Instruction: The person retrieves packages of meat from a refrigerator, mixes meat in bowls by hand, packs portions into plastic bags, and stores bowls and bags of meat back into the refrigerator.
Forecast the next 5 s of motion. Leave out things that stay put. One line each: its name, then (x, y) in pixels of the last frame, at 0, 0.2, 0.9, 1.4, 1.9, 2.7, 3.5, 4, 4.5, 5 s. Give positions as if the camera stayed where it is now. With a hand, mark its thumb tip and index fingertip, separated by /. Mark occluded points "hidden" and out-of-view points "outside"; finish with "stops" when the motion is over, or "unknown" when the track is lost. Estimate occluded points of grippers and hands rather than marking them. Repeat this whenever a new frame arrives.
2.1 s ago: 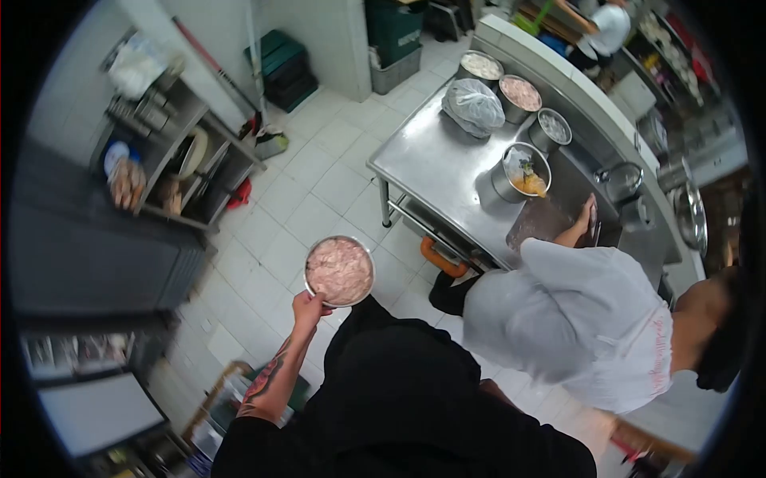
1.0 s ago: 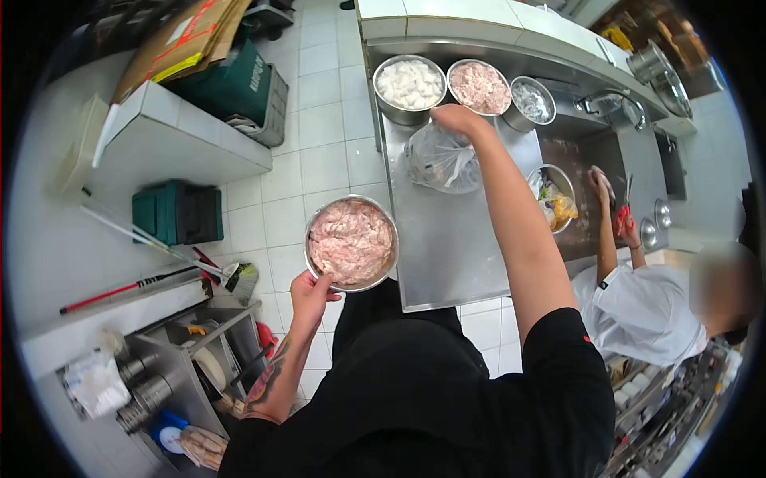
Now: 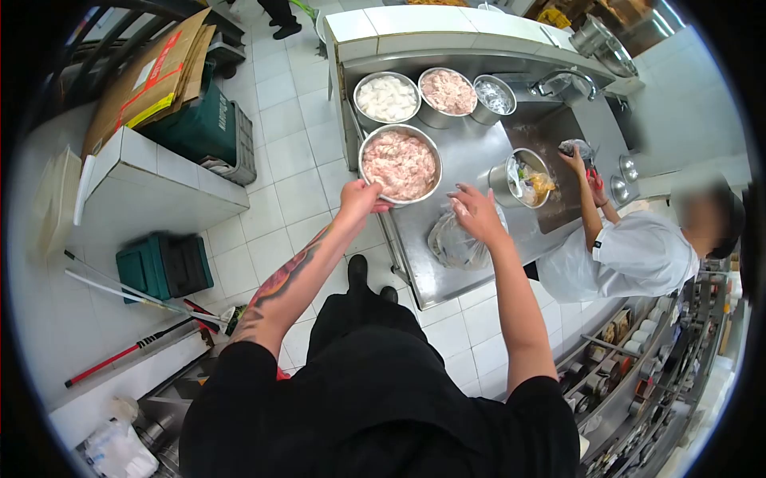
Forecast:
steel bowl of pink minced meat: (400, 165) (413, 161) (419, 154) stops
left hand: (380, 184)/(382, 185) (398, 180)/(398, 181) (384, 238)/(385, 233) (389, 351)/(385, 351) (378, 358)/(377, 358) (400, 363)/(401, 365) (402, 366)/(402, 367) (407, 373)/(406, 374) (391, 380)/(390, 380) (336, 437)/(335, 436)
right hand: (457, 202)/(454, 194) (488, 234)/(486, 221) (568, 159)/(564, 154) (539, 101)/(541, 95) (574, 101)/(571, 103) (578, 104)/(575, 104) (588, 110)/(580, 111) (546, 94)/(535, 98) (530, 154)/(533, 154) (516, 124)/(520, 118)

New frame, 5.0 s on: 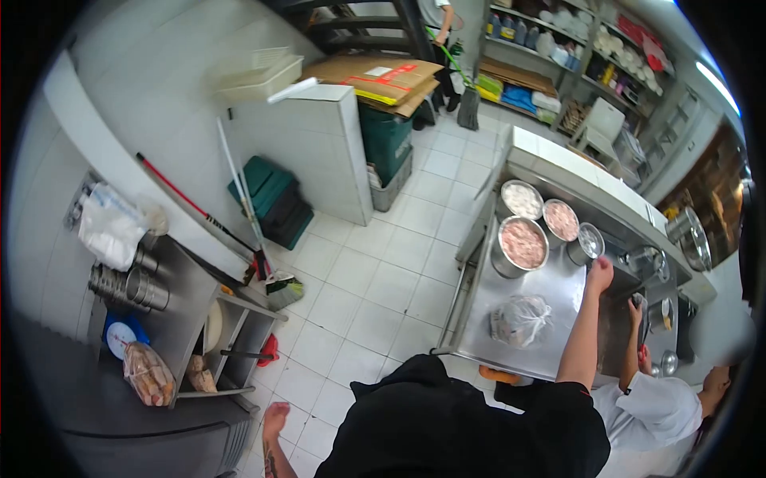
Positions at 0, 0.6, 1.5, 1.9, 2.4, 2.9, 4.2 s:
translucent plastic bag with blue print: hidden hidden hidden (118, 252) (178, 305) (284, 346) (452, 443)
left hand: (287, 405)/(287, 403) (302, 427)/(310, 434) (116, 241)/(115, 240) (122, 245)/(122, 246) (208, 309)/(207, 305) (235, 318)/(261, 331) (407, 416)/(408, 420)
right hand: (594, 257)/(598, 254) (365, 211)/(364, 205) (318, 277)/(322, 277) (296, 283)/(301, 282) (209, 275)/(211, 279) (321, 337)/(318, 336) (503, 451)/(497, 454)

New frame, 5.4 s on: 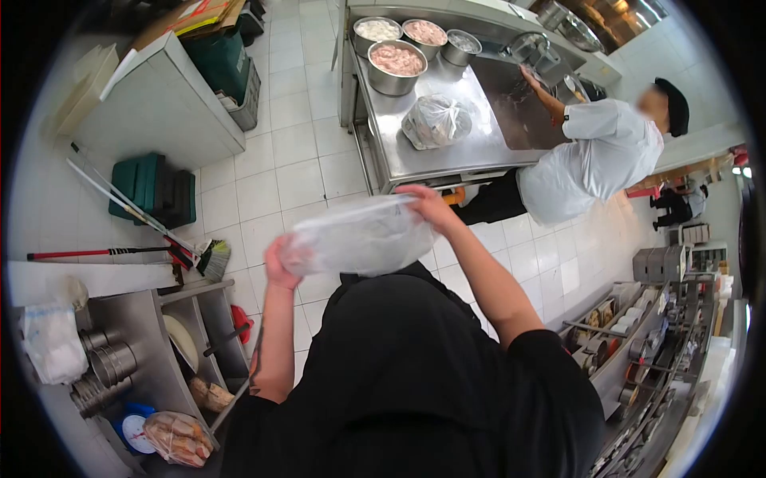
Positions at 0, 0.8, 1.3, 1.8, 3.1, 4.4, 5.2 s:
knotted clear bag of food: (436, 122) (430, 123) (486, 100) (502, 124) (403, 135) (404, 121) (415, 121)
translucent plastic bag with blue print: (359, 235) (384, 169) (405, 165) (407, 93) (394, 132) (397, 132) (424, 113)
left hand: (283, 235)/(295, 229) (387, 146)/(380, 142) (420, 126)/(419, 136) (410, 78)/(405, 75) (352, 123)/(354, 125) (362, 134)/(365, 135) (384, 104)/(383, 104)
right hand: (406, 206)/(397, 191) (446, 105)/(451, 109) (497, 91)/(501, 99) (516, 112)/(519, 113) (419, 112)/(419, 119) (418, 99)/(419, 106) (460, 108)/(455, 100)

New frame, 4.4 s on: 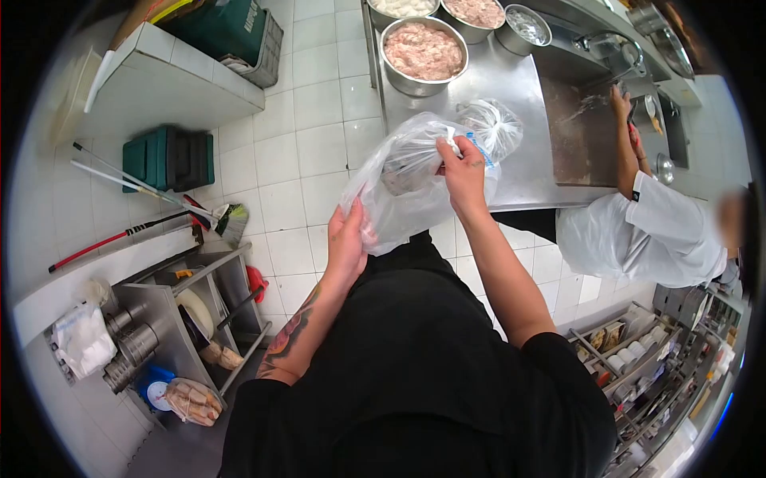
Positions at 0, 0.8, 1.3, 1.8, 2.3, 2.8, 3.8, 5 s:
knotted clear bag of food: (415, 161) (430, 176) (429, 174) (418, 177) hidden hidden hidden hidden
knotted clear bag of food: (491, 128) (486, 128) (511, 143) (489, 149) (419, 178) (422, 170) (508, 180) hidden
translucent plastic bag with blue print: (401, 185) (436, 177) (430, 174) (400, 173) (402, 170) (420, 172) (494, 159) (499, 190)
left hand: (351, 191)/(359, 184) (374, 169)/(379, 158) (357, 157)/(358, 145) (338, 134)/(349, 134) (340, 132)/(352, 135) (380, 155)/(360, 115) (442, 138)/(412, 62) (530, 162)/(492, 99)
right hand: (438, 138)/(438, 147) (503, 133)/(499, 122) (537, 142)/(538, 134) (530, 155)/(531, 145) (462, 168)/(453, 156) (453, 160)/(458, 143) (594, 127)/(590, 88) (284, 341)/(271, 300)

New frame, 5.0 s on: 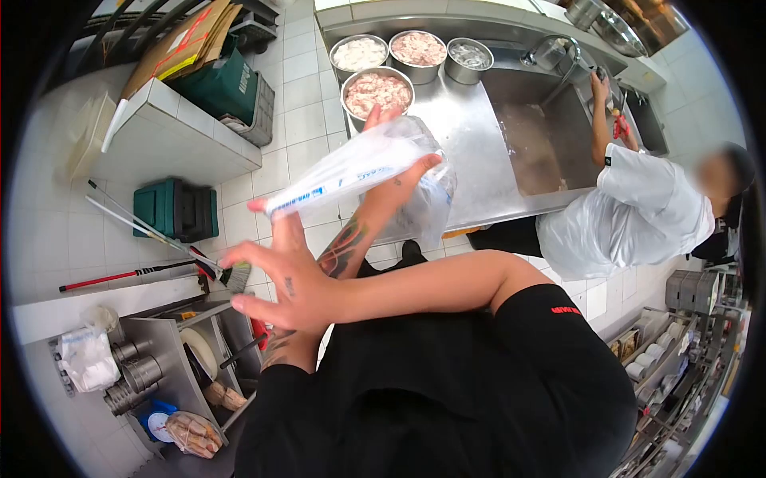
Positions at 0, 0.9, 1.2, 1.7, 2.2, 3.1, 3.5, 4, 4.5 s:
translucent plastic bag with blue print: (401, 173) (463, 169) (474, 142) (421, 182) (423, 184) (428, 189) (407, 185) (374, 193) (409, 172)
left hand: (445, 156)/(404, 115) (500, 104)/(482, 94) (470, 130)/(464, 128) (412, 201)/(415, 166) (417, 202)/(422, 170) (420, 173)/(417, 161) (417, 179)/(417, 167) (405, 189)/(410, 177) (351, 319)/(335, 308)
right hand: (241, 294)/(233, 257) (465, 66)/(462, 55) (442, 185)/(431, 184) (452, 160)/(452, 150) (425, 163)/(435, 147) (421, 172)/(429, 158) (421, 186)/(419, 172) (398, 185)/(401, 180) (396, 152)/(407, 142)

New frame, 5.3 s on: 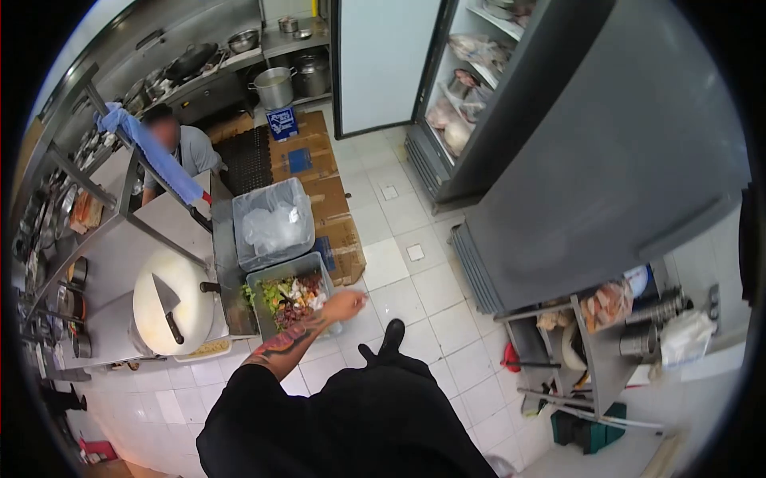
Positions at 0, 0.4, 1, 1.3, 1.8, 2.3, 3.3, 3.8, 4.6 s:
translucent plastic bag with blue print: (500, 466) (453, 263) (428, 125) (449, 81) (444, 65) (411, 90) (498, 44) (510, 53) hidden
refrigerator door: (383, 62) (383, 62) (383, 62) (383, 62) outside outside outside stops
left hand: (361, 301)/(364, 296) (325, 297)/(327, 294) (318, 138)/(319, 135) (338, 66)/(325, 54) (336, 44)/(324, 39) (333, 35)/(325, 31) (331, 37)/(322, 37) stops
right hand: (499, 436)/(503, 443) (470, 262)/(468, 272) (447, 123)/(442, 129) (466, 82)/(460, 87) (457, 68)/(451, 72) (425, 90)/(421, 93) (513, 36)/(513, 36) (528, 40)/(530, 40) (533, 47)/(533, 47)

